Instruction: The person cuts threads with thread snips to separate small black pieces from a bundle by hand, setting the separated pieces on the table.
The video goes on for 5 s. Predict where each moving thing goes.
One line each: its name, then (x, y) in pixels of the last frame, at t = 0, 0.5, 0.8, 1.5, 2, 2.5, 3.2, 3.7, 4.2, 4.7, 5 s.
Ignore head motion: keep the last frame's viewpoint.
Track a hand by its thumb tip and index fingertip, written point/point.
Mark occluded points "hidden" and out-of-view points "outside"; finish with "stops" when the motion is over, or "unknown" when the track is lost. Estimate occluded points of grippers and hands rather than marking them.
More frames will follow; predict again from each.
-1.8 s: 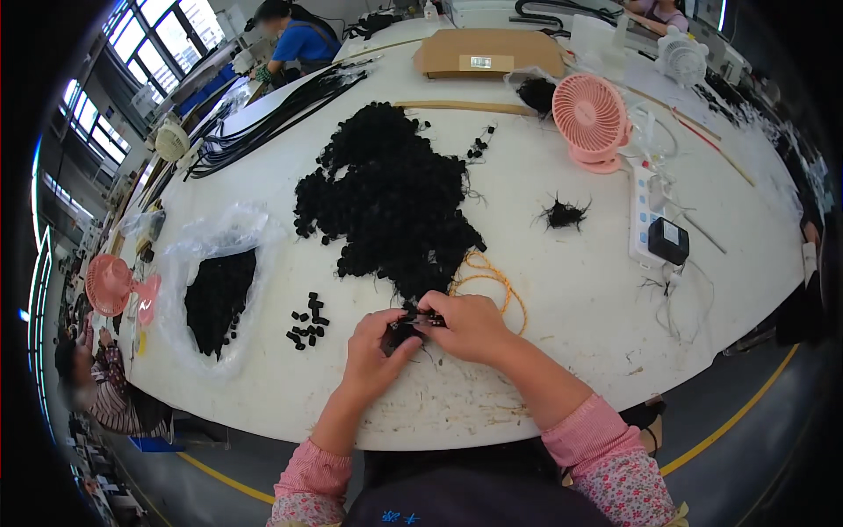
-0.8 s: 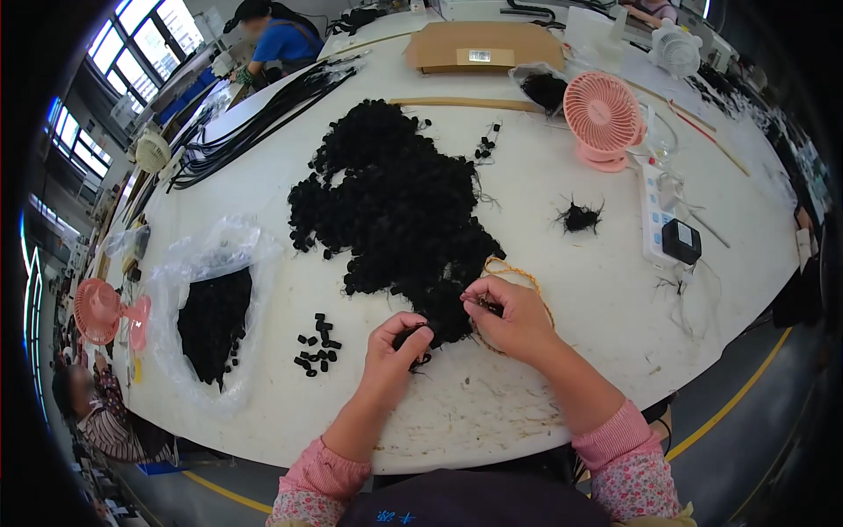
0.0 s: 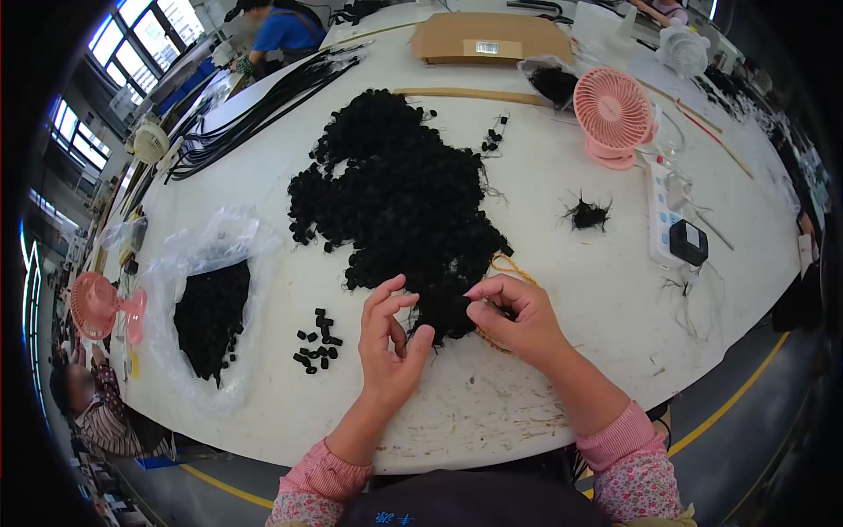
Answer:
black thread snips: (501, 308) (472, 333) (468, 345) (473, 338) (466, 329) (459, 334) (467, 327) (478, 325) (471, 340) (468, 328) (459, 337)
bundle of threaded black pieces: (440, 320) (436, 326) (438, 339) (436, 340) (433, 343) (438, 343) (438, 338) (433, 330) (436, 344) stops
left hand: (420, 326)/(417, 305) (437, 336)/(435, 323) (442, 336)/(441, 327) (439, 335)/(438, 330) (426, 331)/(428, 325) (434, 335)/(435, 330) (428, 331)/(428, 325) (425, 326)/(427, 312) (442, 336)/(442, 327) (425, 331)/(427, 325) (435, 334)/(433, 328)
right hand: (472, 312)/(473, 299) (455, 340)/(449, 316) (465, 346)/(447, 325) (457, 345)/(452, 327) (459, 342)/(456, 317) (465, 343)/(468, 334) (458, 335)/(462, 322) (473, 331)/(469, 312) (470, 343)/(464, 327) (461, 339)/(462, 317) (463, 343)/(465, 333)

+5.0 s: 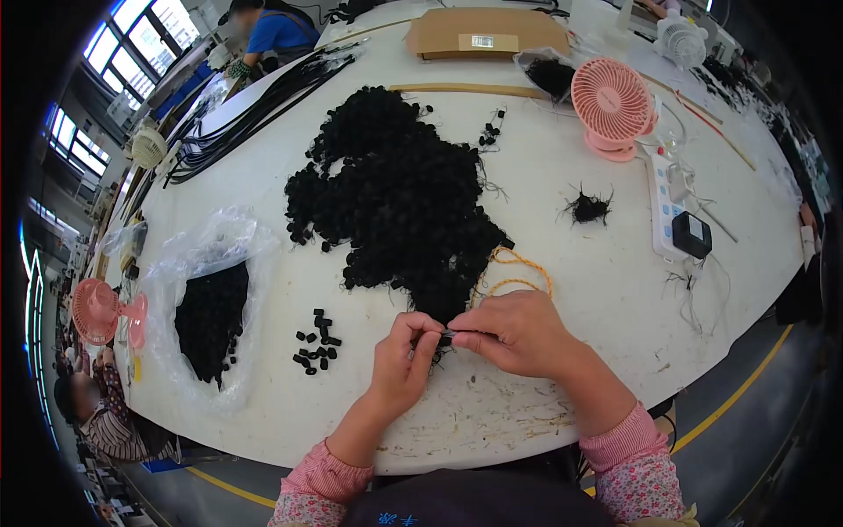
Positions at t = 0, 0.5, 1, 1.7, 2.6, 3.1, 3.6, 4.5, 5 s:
black thread snips: (460, 335) (472, 320) (483, 323) (470, 313) (475, 309) (478, 329) (476, 330) (464, 321) (475, 332)
bundle of threaded black pieces: (440, 345) (436, 343) (447, 330) (437, 348) (436, 347) (445, 350) stops
right hand: (464, 341)/(466, 331) (459, 337)/(467, 319) (460, 333)/(466, 323) (465, 328)/(464, 304) (463, 330)/(467, 301) (459, 344)/(453, 320) (458, 343)/(449, 319) (473, 329)/(463, 319) (460, 342)/(457, 316)

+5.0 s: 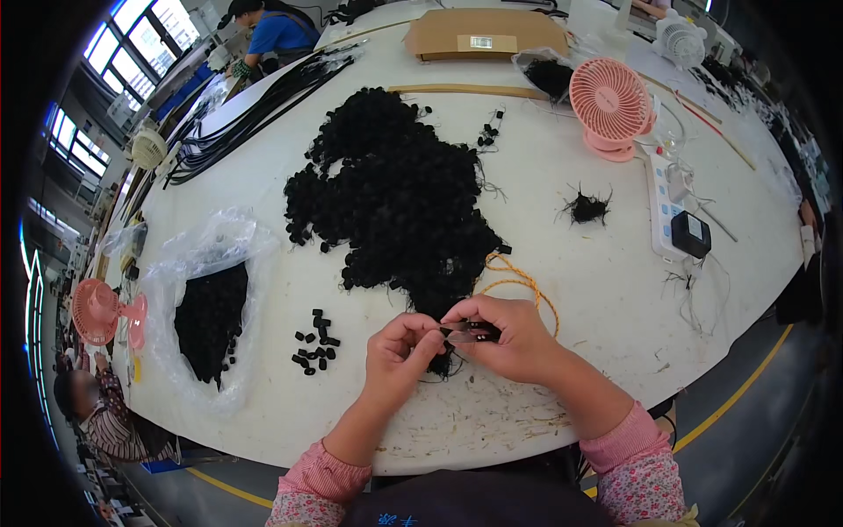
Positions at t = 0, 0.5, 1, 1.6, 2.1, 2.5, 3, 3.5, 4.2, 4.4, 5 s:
black thread snips: (473, 332) (467, 328) (484, 307) (497, 295) (473, 328) (476, 325) (481, 333) (473, 338) (465, 333) (467, 331) (460, 336)
bundle of threaded black pieces: (443, 356) (438, 356) (438, 356) (439, 323) (428, 327) (426, 328) (441, 338) stops
small black piece: (444, 331) (431, 328) (330, 351) (333, 344) stops
left hand: (436, 332)/(435, 326) (430, 331)/(421, 312) (347, 345)/(349, 331) (422, 320)/(421, 305) (420, 323)/(421, 302) (418, 323)/(419, 301) (447, 344)/(443, 313) (432, 331)/(437, 322) stops
right hand: (458, 342)/(455, 317) (454, 337)/(446, 314) (466, 315)/(461, 299) (474, 299)/(473, 285) (455, 337)/(452, 316) (460, 336)/(460, 313) (461, 344)/(461, 322) (457, 352)/(455, 328) (465, 341)/(466, 329) stops

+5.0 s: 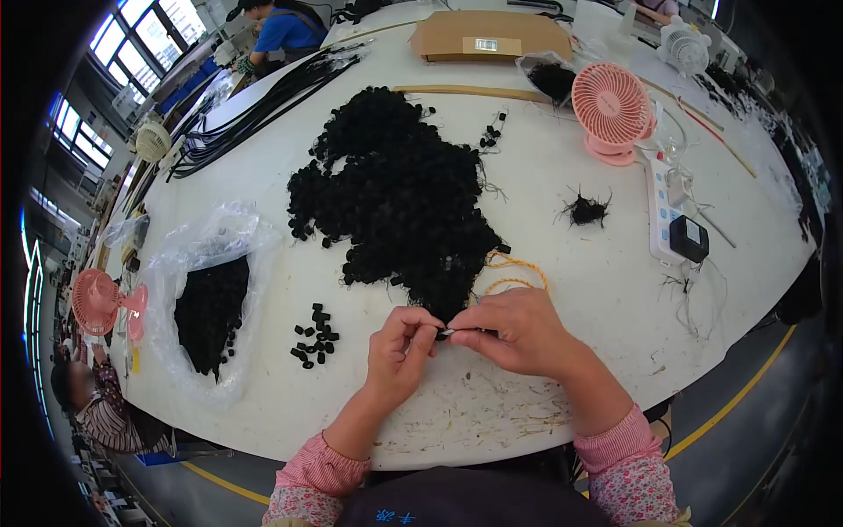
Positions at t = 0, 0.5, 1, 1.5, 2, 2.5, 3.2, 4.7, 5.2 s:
black thread snips: (458, 332) (463, 334) (475, 326) (468, 338) (458, 326) (452, 331) (459, 333) (481, 312) (473, 318)
left hand: (430, 329)/(434, 323) (430, 329)/(431, 320) (436, 329)/(432, 301) (431, 322)/(436, 315) (426, 323)/(428, 316) (428, 325)/(430, 319) (428, 324)/(428, 315) (440, 331)/(434, 315) (428, 321)/(430, 321)
right hand: (463, 338)/(466, 331) (451, 347)/(452, 321) (472, 331)/(463, 310) (462, 345)/(452, 323) (459, 336)/(458, 321) (461, 338)/(464, 329) (455, 343)/(450, 316) (455, 323)/(452, 313) (455, 329)/(452, 308)

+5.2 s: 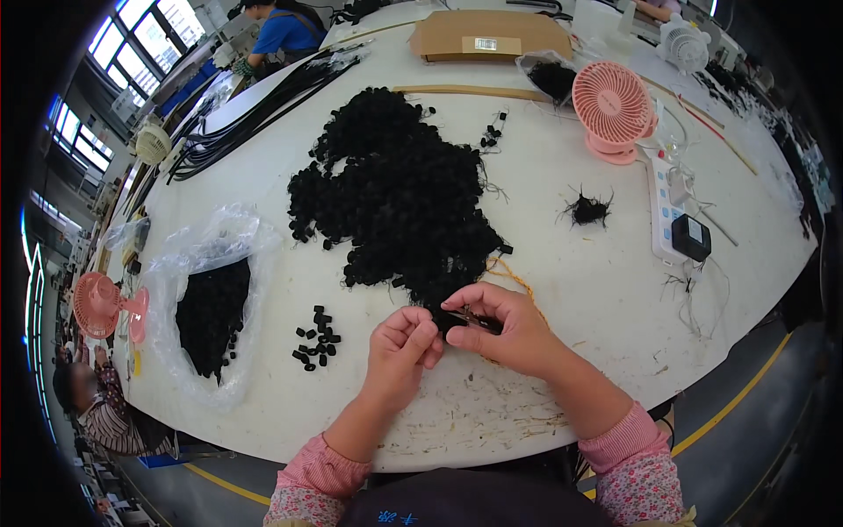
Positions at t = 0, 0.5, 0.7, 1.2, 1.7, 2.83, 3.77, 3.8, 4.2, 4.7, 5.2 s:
black thread snips: (476, 319) (455, 319) (456, 322) (472, 315) (469, 330) (460, 318) (472, 325) (474, 318) (468, 329) (453, 324) (466, 309)
bundle of threaded black pieces: (444, 325) (443, 327) (443, 329) (440, 323) (439, 325) (444, 327) (445, 329) (444, 329) (434, 316) (420, 319) (432, 317)
small black piece: hidden hidden hidden hidden hidden hidden hidden hidden (434, 325) (330, 335) hidden
left hand: (430, 322)/(432, 322) (422, 317)/(424, 318) (426, 320)/(427, 320) (432, 327)/(428, 324) (435, 335)/(437, 335) (424, 319)/(424, 316) (438, 325)/(437, 322) (439, 326)/(437, 322) (442, 333)/(434, 310) (347, 333)/(344, 323) (436, 326)/(434, 305)
right hand: (457, 330)/(454, 310) (475, 327)/(462, 313) (474, 328)/(462, 316) (456, 327)/(458, 308) (452, 342)/(450, 328) (466, 325)/(462, 303) (454, 335)/(455, 312) (457, 331)/(457, 309) (454, 340)/(451, 320) (459, 330)/(455, 313) (451, 319)/(454, 319)

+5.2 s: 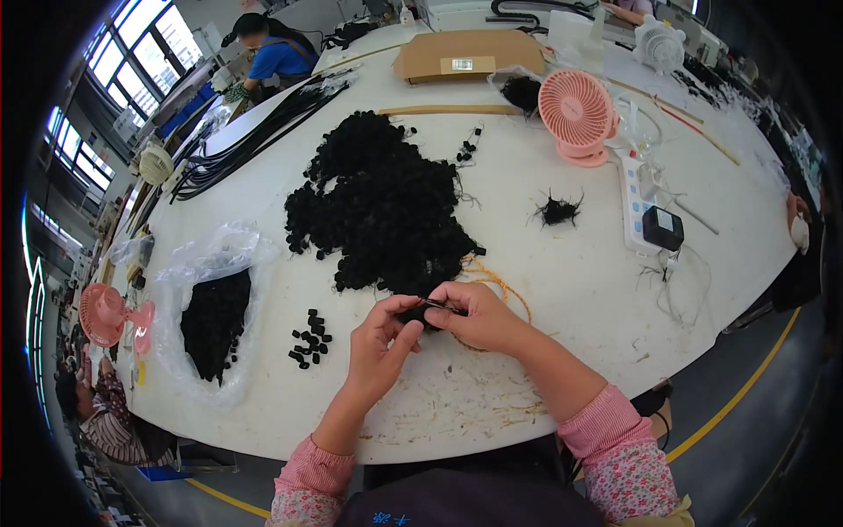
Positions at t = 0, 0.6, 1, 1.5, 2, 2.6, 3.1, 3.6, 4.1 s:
black thread snips: (444, 306) (447, 311) (446, 323) (457, 313) (452, 322) (437, 332) (436, 342) (431, 354) (431, 356)
left hand: (417, 322)/(414, 303) (391, 304)/(393, 307) (407, 312)/(408, 321) (422, 322)/(423, 321) (422, 325)/(421, 322) (415, 322)/(418, 302) (419, 324)/(424, 314) (419, 328)/(420, 321) (415, 325)/(415, 322)
right hand: (430, 315)/(434, 315) (431, 318)/(435, 311) (436, 330)/(426, 305) (434, 319)/(433, 308) (440, 330)/(434, 306) (444, 329)/(427, 315) (448, 330)/(436, 323) (446, 338)/(437, 327) (445, 343)/(428, 332)

